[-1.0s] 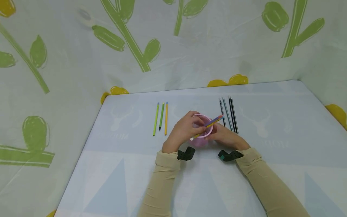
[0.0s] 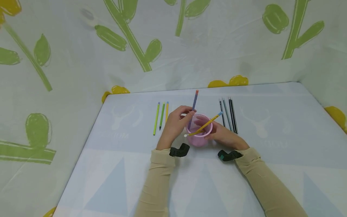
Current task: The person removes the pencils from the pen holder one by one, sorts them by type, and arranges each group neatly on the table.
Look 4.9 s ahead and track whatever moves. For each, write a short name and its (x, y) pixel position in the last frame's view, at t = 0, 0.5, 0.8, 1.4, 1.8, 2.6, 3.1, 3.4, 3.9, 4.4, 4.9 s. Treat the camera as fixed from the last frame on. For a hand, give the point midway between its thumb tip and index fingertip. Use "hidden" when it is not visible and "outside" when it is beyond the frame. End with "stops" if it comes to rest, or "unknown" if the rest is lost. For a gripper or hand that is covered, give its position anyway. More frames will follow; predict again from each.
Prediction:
purple pencil with pink eraser: (193, 110) (175, 104) (166, 107) (172, 111) (169, 108) (168, 116) (170, 117) stops
left hand: (194, 112) (175, 102) (165, 104) (171, 109) (169, 113) (172, 118) (174, 120) (172, 120) (172, 120) (172, 119) (171, 113)

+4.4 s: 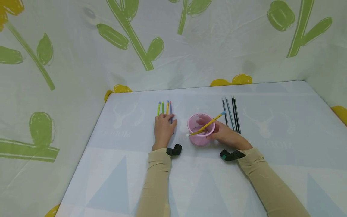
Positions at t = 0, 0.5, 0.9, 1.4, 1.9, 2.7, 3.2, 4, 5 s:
gold pencil with white eraser: (196, 133) (196, 133) (196, 133) (196, 133) (196, 133) (196, 133) (196, 133) (199, 128) (227, 105)
left hand: (174, 118) (173, 112) (179, 111) (190, 114) (193, 115) stops
right hand: (201, 129) (201, 129) (201, 128) (202, 128) (203, 124) (210, 115) (206, 118) (197, 129) (223, 105)

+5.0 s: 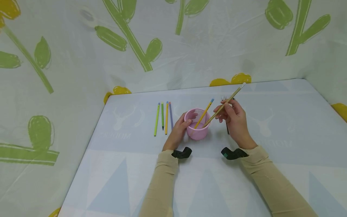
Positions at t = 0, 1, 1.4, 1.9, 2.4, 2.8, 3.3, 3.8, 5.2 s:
gold pencil with white eraser: (224, 105) (221, 112) (217, 114) (216, 118) (214, 108) stops
yellow pencil with blue eraser: (204, 114) (204, 114) (204, 114) (204, 114) (204, 114) (204, 114) (204, 114) (204, 114) (213, 123)
left hand: (192, 116) (192, 116) (192, 116) (192, 116) (193, 116) (193, 116) (193, 116) (194, 116) (203, 120)
right hand: (222, 104) (219, 109) (215, 115) (214, 119) (213, 114) (210, 111) (205, 114) (201, 118) (200, 119)

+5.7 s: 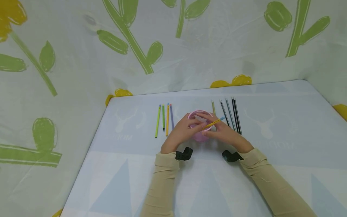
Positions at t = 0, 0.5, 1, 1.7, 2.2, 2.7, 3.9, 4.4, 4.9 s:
yellow pencil with blue eraser: (210, 125) (205, 127) (203, 124) (187, 111) (180, 110) (171, 108) (179, 111) (183, 113) (180, 113)
left hand: (204, 127) (201, 131) (198, 128) (190, 115) (181, 111) (172, 107) (180, 110) (182, 112) (180, 114)

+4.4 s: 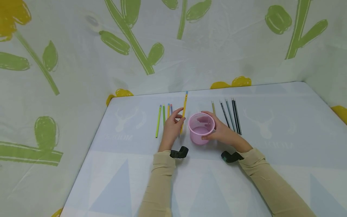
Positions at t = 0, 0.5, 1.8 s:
yellow pencil with blue eraser: (184, 113) (180, 113) (181, 120)
left hand: (183, 112) (181, 114) (183, 123)

